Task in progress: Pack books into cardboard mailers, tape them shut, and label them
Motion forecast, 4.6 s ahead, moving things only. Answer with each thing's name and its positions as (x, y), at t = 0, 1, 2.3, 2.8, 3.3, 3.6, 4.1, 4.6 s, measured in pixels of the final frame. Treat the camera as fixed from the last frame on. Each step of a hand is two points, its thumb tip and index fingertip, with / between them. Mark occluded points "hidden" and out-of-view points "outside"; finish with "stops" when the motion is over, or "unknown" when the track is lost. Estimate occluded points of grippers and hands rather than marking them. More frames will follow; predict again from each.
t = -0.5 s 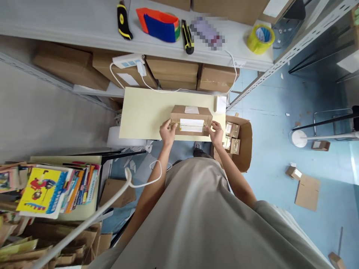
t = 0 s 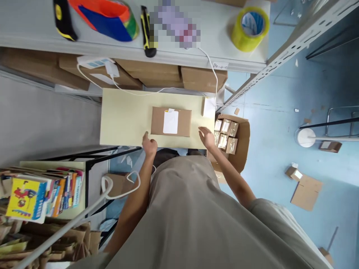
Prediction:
white shipping label: (209, 108) (208, 106) (210, 106) (194, 131) (170, 155) (162, 161) (148, 164) (158, 145)
left hand: (154, 138)/(151, 129) (194, 123)/(199, 118) (204, 123)/(206, 117) (183, 134)/(185, 135) (156, 161)/(161, 157) (147, 169)/(154, 165) (147, 165)/(153, 161) (161, 148)/(164, 146)
right hand: (200, 131)/(196, 128) (210, 101)/(207, 97) (208, 142)/(208, 142) (199, 120)/(202, 122) (174, 142)/(181, 140) (165, 148)/(174, 145) (149, 159)/(153, 159) (158, 147)/(161, 150)

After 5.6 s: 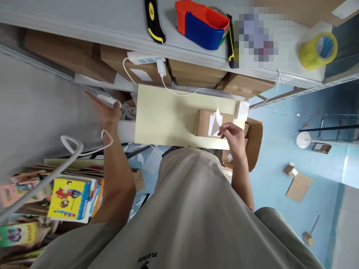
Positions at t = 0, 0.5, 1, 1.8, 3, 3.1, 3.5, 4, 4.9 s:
white shipping label: (217, 122) (211, 123) (214, 130) (211, 125) stops
left hand: (117, 105)/(92, 92) (210, 126)/(205, 127) (217, 133)/(210, 134) (210, 125)/(208, 128) (208, 123)/(208, 126) (208, 123)/(208, 126) (208, 122)/(207, 126) (206, 124)/(206, 127) (200, 124)/(202, 128)
right hand: (220, 127)/(221, 131) (211, 136)/(210, 138) (225, 132)/(222, 135) (220, 122)/(219, 128) (213, 125)/(215, 115) (213, 128)/(215, 117) (209, 123)/(207, 113) (209, 130)/(207, 119) (206, 140)/(203, 129)

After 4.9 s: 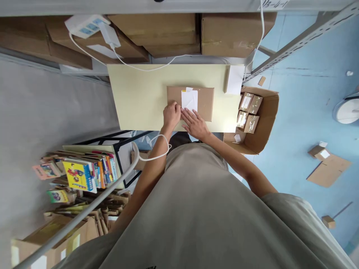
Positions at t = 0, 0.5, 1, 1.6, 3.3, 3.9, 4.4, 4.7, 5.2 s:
small taped cardboard mailer: (190, 103) (190, 103) (193, 126) (246, 162) (245, 135) hidden hidden hidden hidden
white shipping label: (190, 102) (190, 102) (197, 112) hidden hidden hidden hidden hidden hidden
left hand: (175, 105)/(179, 110) (163, 108)/(167, 109) unknown
right hand: (181, 125)/(179, 111) (204, 116)/(214, 103) (211, 144)/(219, 130) (249, 179)/(248, 176) unknown

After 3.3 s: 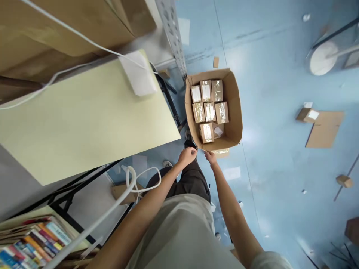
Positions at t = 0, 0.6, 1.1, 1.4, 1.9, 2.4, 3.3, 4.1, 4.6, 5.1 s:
yellow book with blue spine: (8, 261) (8, 261) (8, 261) (8, 261) (8, 261) (13, 262) outside outside outside outside
left hand: (194, 153)/(197, 154) (42, 239)/(54, 228) outside outside outside outside outside outside outside outside

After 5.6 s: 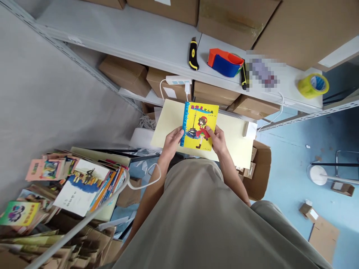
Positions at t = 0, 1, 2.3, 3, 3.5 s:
yellow book with blue spine: (200, 126) (202, 122) (196, 127) (200, 125) (195, 133)
left hand: (186, 131)/(185, 125) (189, 129)/(188, 122) (186, 131)/(186, 130) (186, 129)/(180, 120) (182, 131)/(179, 132)
right hand: (207, 125)/(204, 126) (206, 123)/(205, 125) (202, 125)/(200, 125) (201, 130)/(202, 127) (203, 138)/(199, 133)

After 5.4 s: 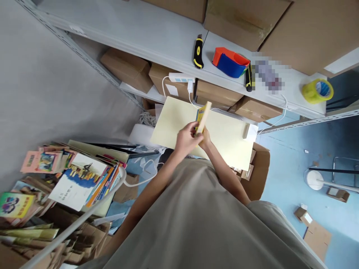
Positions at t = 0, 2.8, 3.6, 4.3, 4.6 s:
yellow book with blue spine: (203, 120) (174, 114) stops
translucent white wrapping sheet: hidden (154, 113) (146, 119) (137, 126) (132, 118)
right hand: (203, 125)/(197, 122) (156, 127)/(158, 128) unknown

